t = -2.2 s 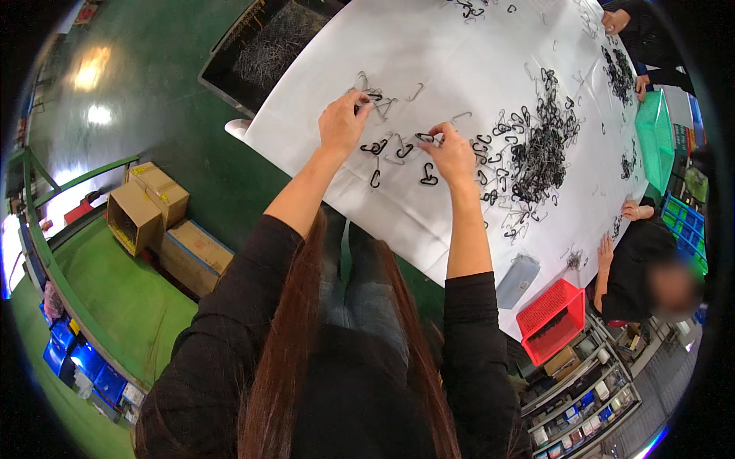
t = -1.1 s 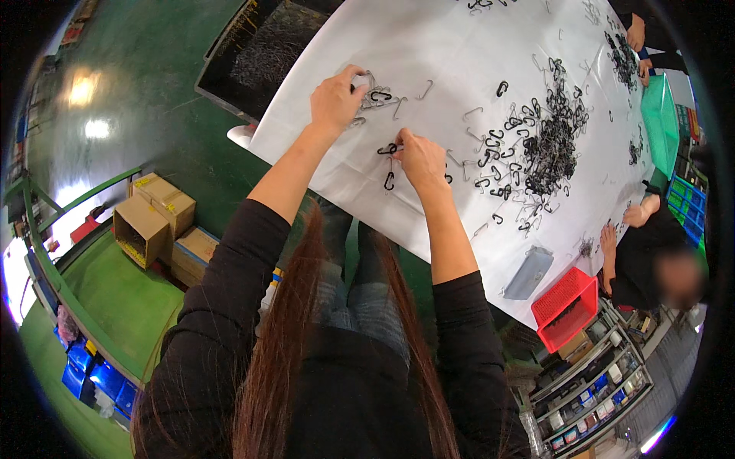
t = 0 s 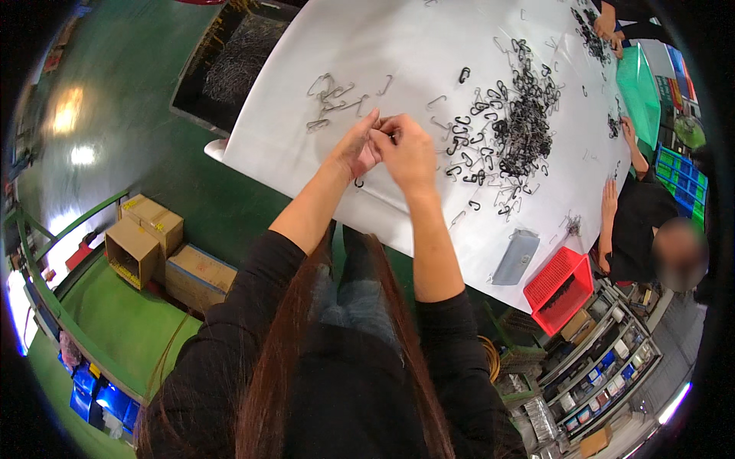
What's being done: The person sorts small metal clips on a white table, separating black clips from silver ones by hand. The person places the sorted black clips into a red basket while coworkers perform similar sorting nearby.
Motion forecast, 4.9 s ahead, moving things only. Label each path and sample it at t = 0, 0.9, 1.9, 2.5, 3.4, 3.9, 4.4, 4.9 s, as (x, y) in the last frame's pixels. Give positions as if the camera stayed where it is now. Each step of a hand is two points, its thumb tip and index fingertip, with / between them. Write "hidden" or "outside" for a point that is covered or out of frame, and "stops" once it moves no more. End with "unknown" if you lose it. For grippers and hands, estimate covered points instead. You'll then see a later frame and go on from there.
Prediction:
bunch of black clips: hidden (368, 134) (336, 159) (324, 151) (329, 152) (332, 152) (319, 161) (349, 180)
single black clip: (359, 181) (359, 181) (359, 181) (359, 181) (359, 181) (361, 176) (378, 178) (406, 165)
left hand: (380, 112)/(394, 122) (360, 112)/(378, 117) (331, 134)/(348, 139) (317, 125)/(334, 130) (323, 125)/(341, 133) (322, 128)/(340, 134) (324, 130)/(330, 143) (371, 154)/(380, 166)
right hand: (377, 134)/(388, 133) (412, 160)/(422, 152) (397, 180)/(405, 176) (391, 148)/(398, 150) (393, 150)/(401, 143) (359, 183)/(370, 179) (381, 177)/(387, 180) (409, 167)/(411, 161)

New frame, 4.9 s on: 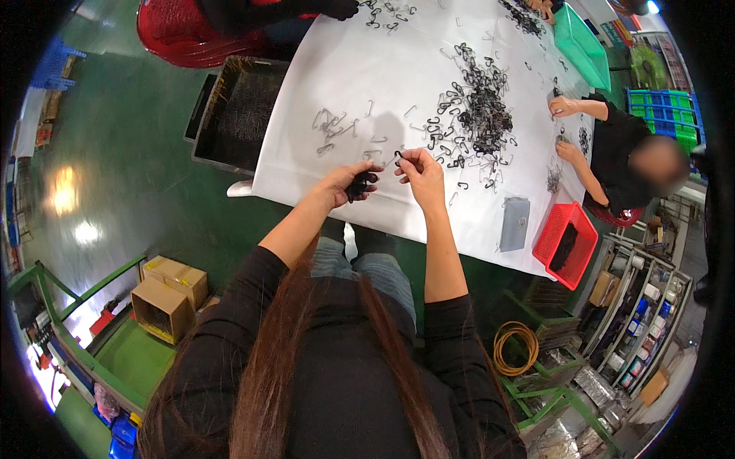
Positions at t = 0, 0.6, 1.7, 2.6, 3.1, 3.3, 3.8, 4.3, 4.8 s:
bunch of black clips: (359, 184) (377, 175) (384, 173) (382, 173) (411, 187) (495, 220) (575, 233) hidden hidden
single black clip: (399, 158) (409, 162) (416, 162) (420, 162) (473, 200) (534, 241) hidden hidden hidden
left hand: (371, 160)/(380, 169) (390, 153)/(389, 161) (401, 156)/(396, 159) (398, 153)/(397, 160) (428, 171)/(425, 177) (510, 211)/(506, 217) (575, 238)/(578, 224) (420, 151)/(420, 127) (361, 170)/(374, 149)
right hand: (402, 161)/(401, 157) (414, 166)/(416, 161) (418, 164)/(418, 161) (422, 163)/(422, 160) (475, 203)/(469, 199) (533, 242)/(531, 237) (571, 259)/(582, 257) (498, 198)/(503, 185) (435, 135)/(440, 127)

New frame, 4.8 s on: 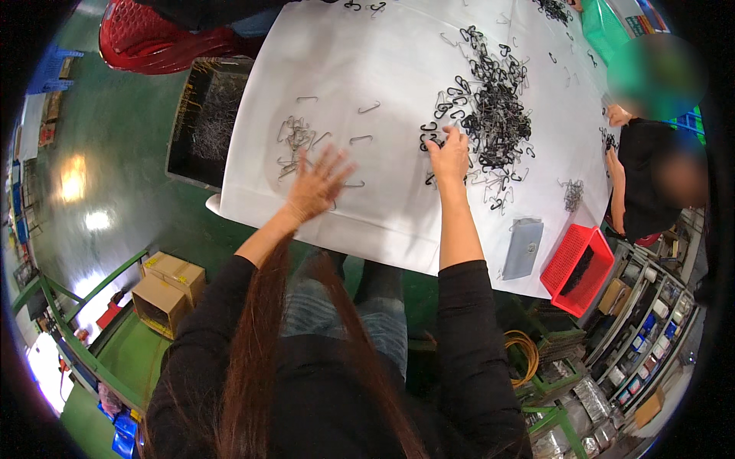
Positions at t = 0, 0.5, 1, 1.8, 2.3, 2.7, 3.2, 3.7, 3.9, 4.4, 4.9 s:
bunch of black clips: hidden hidden hidden (324, 181) (324, 198) (330, 204) (324, 214) (344, 202) (361, 194) (332, 195) (351, 193)
left hand: (340, 186)/(353, 162) (338, 154)/(337, 137) (371, 150)/(366, 139) (307, 162)/(329, 164) (311, 179)/(329, 178) (317, 187)/(335, 184) (304, 196)/(325, 195) (326, 185)/(349, 186) (347, 175)/(368, 177) (319, 178)/(336, 180) (334, 176)/(356, 175)
right hand: (433, 142)/(440, 133) (419, 127)/(423, 119) (382, 168)/(390, 162) (357, 146)/(357, 136) (389, 179)/(386, 173) (357, 162)/(360, 151) (353, 199)/(358, 190) (360, 204)/(366, 188) (412, 186)/(428, 167) (379, 164)/(371, 157) (367, 181)/(370, 174)

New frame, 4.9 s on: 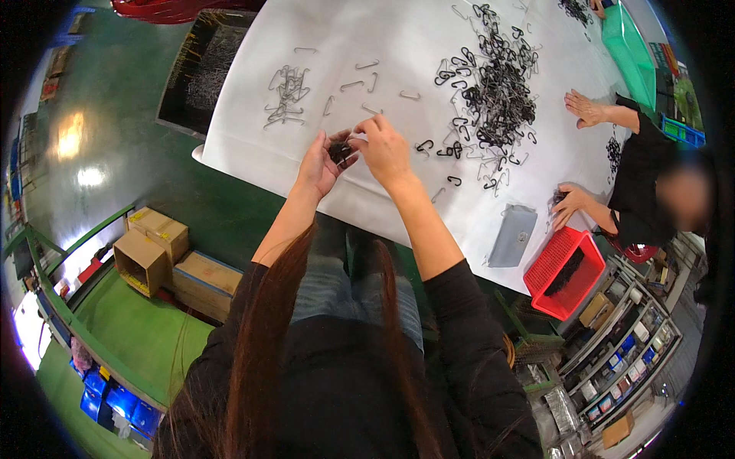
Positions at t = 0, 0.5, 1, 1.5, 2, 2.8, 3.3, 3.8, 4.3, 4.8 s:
bunch of black clips: (339, 151) (368, 157) (375, 162) (371, 169) (363, 168) (362, 156) (389, 173) (339, 140) (288, 155) (304, 152)
left hand: (322, 131)/(347, 133) (364, 135)/(380, 143) (378, 138)/(391, 145) (382, 141)/(395, 148) (366, 147)/(378, 152) (354, 132)/(372, 132) (381, 142)/(408, 156) (335, 121)/(349, 117) (277, 129)/(298, 135) (293, 127)/(315, 129)
right hand: (356, 139)/(360, 132) (390, 145)/(387, 145) (396, 152)/(386, 149) (393, 160)/(390, 159) (429, 148)/(431, 137) (377, 181)/(395, 159) (423, 179)/(431, 175) (407, 117)/(421, 102) (349, 123)/(349, 116) (339, 136)/(343, 125)

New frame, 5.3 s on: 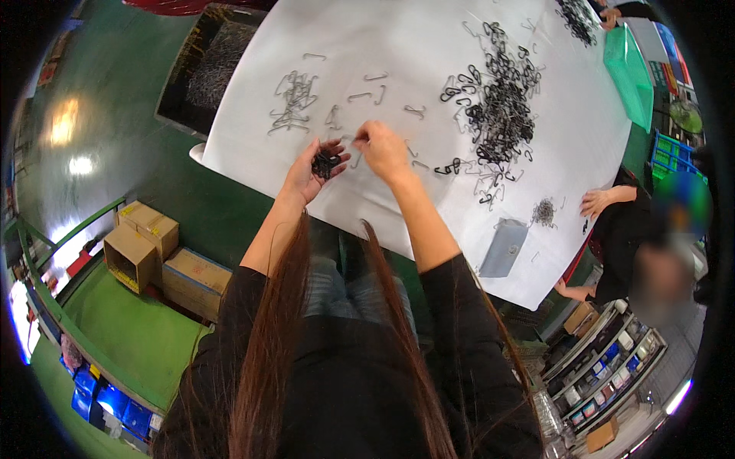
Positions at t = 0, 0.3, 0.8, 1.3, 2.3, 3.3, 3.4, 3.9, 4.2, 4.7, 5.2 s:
bunch of black clips: (325, 164) (364, 173) (401, 186) (402, 182) (428, 187) (387, 191) (399, 195) (569, 277) hidden hidden hidden
left hand: (316, 136)/(337, 142) (356, 146)/(376, 156) (399, 159)/(415, 169) (400, 155)/(416, 165) (428, 162)/(441, 175) (384, 160)/(396, 169) (399, 165)/(412, 176) (578, 264)/(570, 256) (513, 260)/(525, 250) (495, 256)/(507, 248) (494, 256)/(507, 249)
right hand: (358, 145)/(362, 136) (446, 171)/(448, 162) (432, 181)/(436, 175) (437, 185)/(444, 176) (502, 179)/(506, 177) (410, 202)/(418, 196) (419, 207)/(428, 201) (487, 303)/(489, 302) (525, 312)/(525, 310) (558, 262)/(558, 264) (560, 264)/(560, 266)

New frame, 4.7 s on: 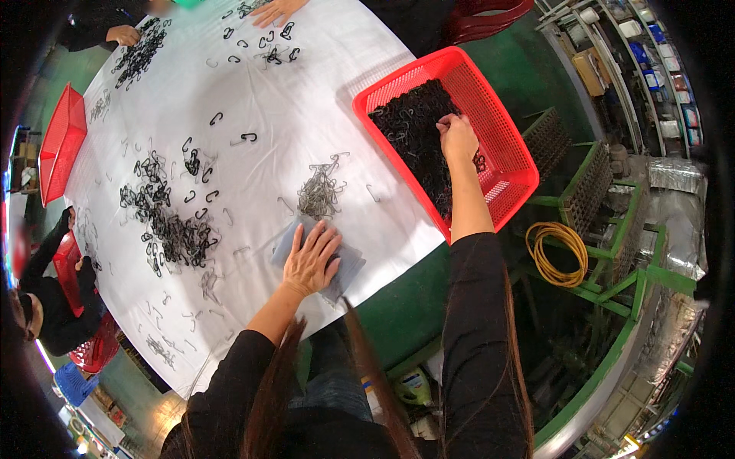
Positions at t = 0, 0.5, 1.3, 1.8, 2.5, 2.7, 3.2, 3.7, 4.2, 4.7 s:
gray-blue plastic bag: (318, 257) (318, 257) (318, 257) (318, 257) (318, 257) (310, 286) (222, 359) (178, 377) (241, 310) (208, 327)
pile of small silver clips: (319, 193) (319, 193) (319, 193) (319, 193) (319, 193) (319, 193) (304, 198) (197, 315) (197, 335) (197, 335)
left hand: (337, 260)/(338, 237) (336, 262)/(338, 239) (335, 259)/(336, 238) (334, 259)/(336, 238) (338, 254)/(332, 244) (329, 263)/(319, 261) (208, 343)/(208, 346) (155, 361)/(161, 361) (234, 265)/(237, 262) (199, 344)/(186, 336)
right hand: (439, 125)/(444, 124) (446, 120)/(452, 119) (446, 196)/(442, 192) (449, 197)/(446, 192) (481, 196)/(489, 190) (411, 223)/(418, 212) (291, 195)/(291, 169) (195, 323)/(184, 304) (231, 330)/(220, 317) (175, 306)/(177, 299)

